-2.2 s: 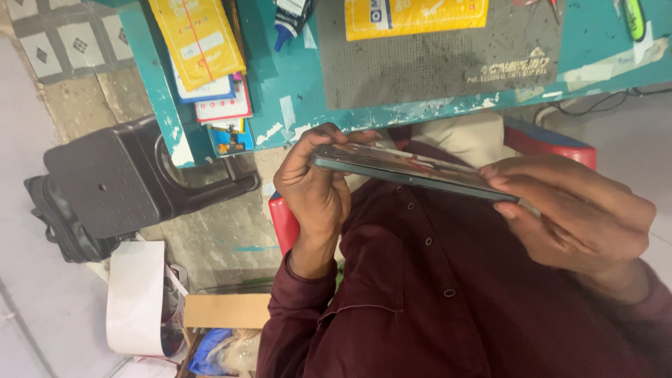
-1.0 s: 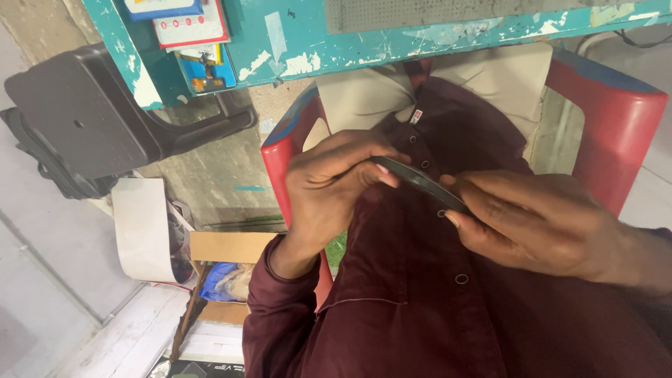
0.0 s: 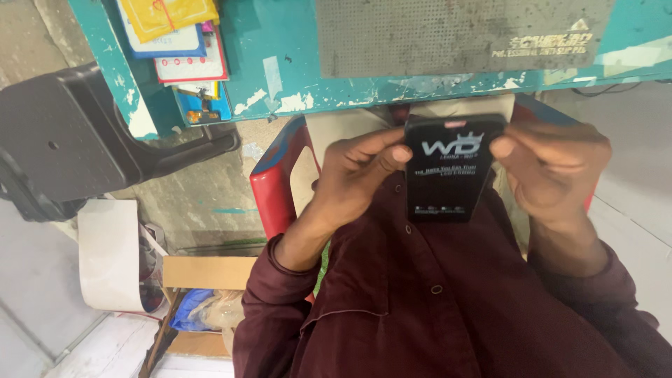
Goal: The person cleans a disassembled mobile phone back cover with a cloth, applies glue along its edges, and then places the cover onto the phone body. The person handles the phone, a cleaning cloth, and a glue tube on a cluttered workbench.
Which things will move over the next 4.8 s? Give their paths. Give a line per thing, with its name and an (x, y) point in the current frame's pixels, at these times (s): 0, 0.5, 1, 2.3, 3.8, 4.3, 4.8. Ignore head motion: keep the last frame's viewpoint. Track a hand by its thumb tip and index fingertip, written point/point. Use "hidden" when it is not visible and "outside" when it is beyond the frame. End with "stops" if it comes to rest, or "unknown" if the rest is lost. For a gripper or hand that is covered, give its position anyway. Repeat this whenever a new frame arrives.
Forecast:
black smartphone with WD logo screen: (449, 170) (422, 154) (429, 177) (372, 196) (420, 179) (400, 166) (402, 166)
red rubber band: hidden outside outside (500, 144) (429, 165) (404, 141) (402, 136)
left hand: (407, 150)/(421, 125) (397, 130)/(417, 120) (400, 142)/(429, 126) (348, 158)/(368, 155) (405, 166)/(408, 149) (371, 144)/(389, 133) (363, 141)/(394, 138)
right hand: (500, 140)/(496, 135) (474, 116)/(459, 106) outside outside/(659, 57) (400, 137)/(430, 142) (445, 152)/(430, 103) (442, 117)/(429, 99)

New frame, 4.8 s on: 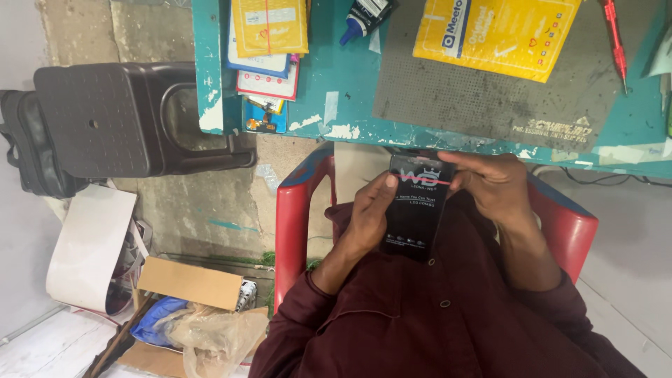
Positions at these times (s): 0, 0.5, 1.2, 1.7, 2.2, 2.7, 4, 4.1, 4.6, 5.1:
black smartphone with WD logo screen: (417, 206) (400, 214) (380, 206) (397, 177) (463, 186) (444, 237) (420, 234) (409, 228) (400, 215) (439, 241)
red rubber band: (423, 181) (390, 175) (353, 170) (367, 152) (409, 180) (420, 262) (407, 264) (402, 261) (402, 244) (409, 255)
red rubber band: hidden hidden hidden (570, 121) (493, 163) (447, 189) (424, 220) (445, 211) (440, 199) (459, 229)
left hand: (391, 178)/(414, 181) (366, 186)/(390, 173) (331, 188)/(355, 170) (357, 177)/(367, 167) (364, 202)/(424, 164) (435, 228)/(441, 189) (424, 223)/(430, 203) (406, 221)/(415, 199) (396, 210)/(398, 185) (454, 239)/(442, 220)
right hand: (454, 174)/(447, 157) (499, 86)/(503, 34) outside (561, 144)/(565, 117) (517, 179)/(508, 161) (458, 210)/(445, 197) (460, 244)/(454, 234) (485, 223)/(493, 238) (505, 199)/(470, 183) (446, 210)/(472, 217)

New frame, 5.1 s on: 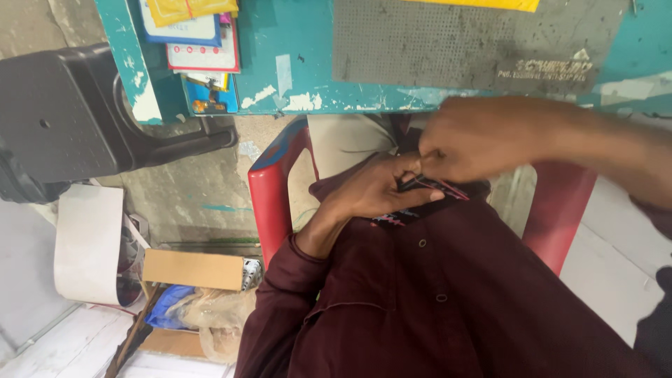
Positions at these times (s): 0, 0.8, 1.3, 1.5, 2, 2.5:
black smartphone with WD logo screen: (420, 202) (413, 187) (409, 192) (410, 194) (407, 196) (405, 182)
red rubber band: (388, 220) (406, 227) (405, 231) (406, 233) (407, 233) (408, 222)
red rubber band: (441, 186) (418, 160) (411, 161) (411, 160) (406, 158) (402, 144)
left hand: (437, 198)/(423, 178) (402, 174)/(378, 122) (377, 160)/(386, 133) (375, 155)/(386, 132) (370, 155)/(385, 137) (349, 152)/(376, 118)
right hand: (424, 167)/(454, 171) (457, 156)/(442, 132) (444, 156)/(428, 132) (442, 152)/(426, 131) (439, 156)/(423, 131) (434, 129)/(410, 108)

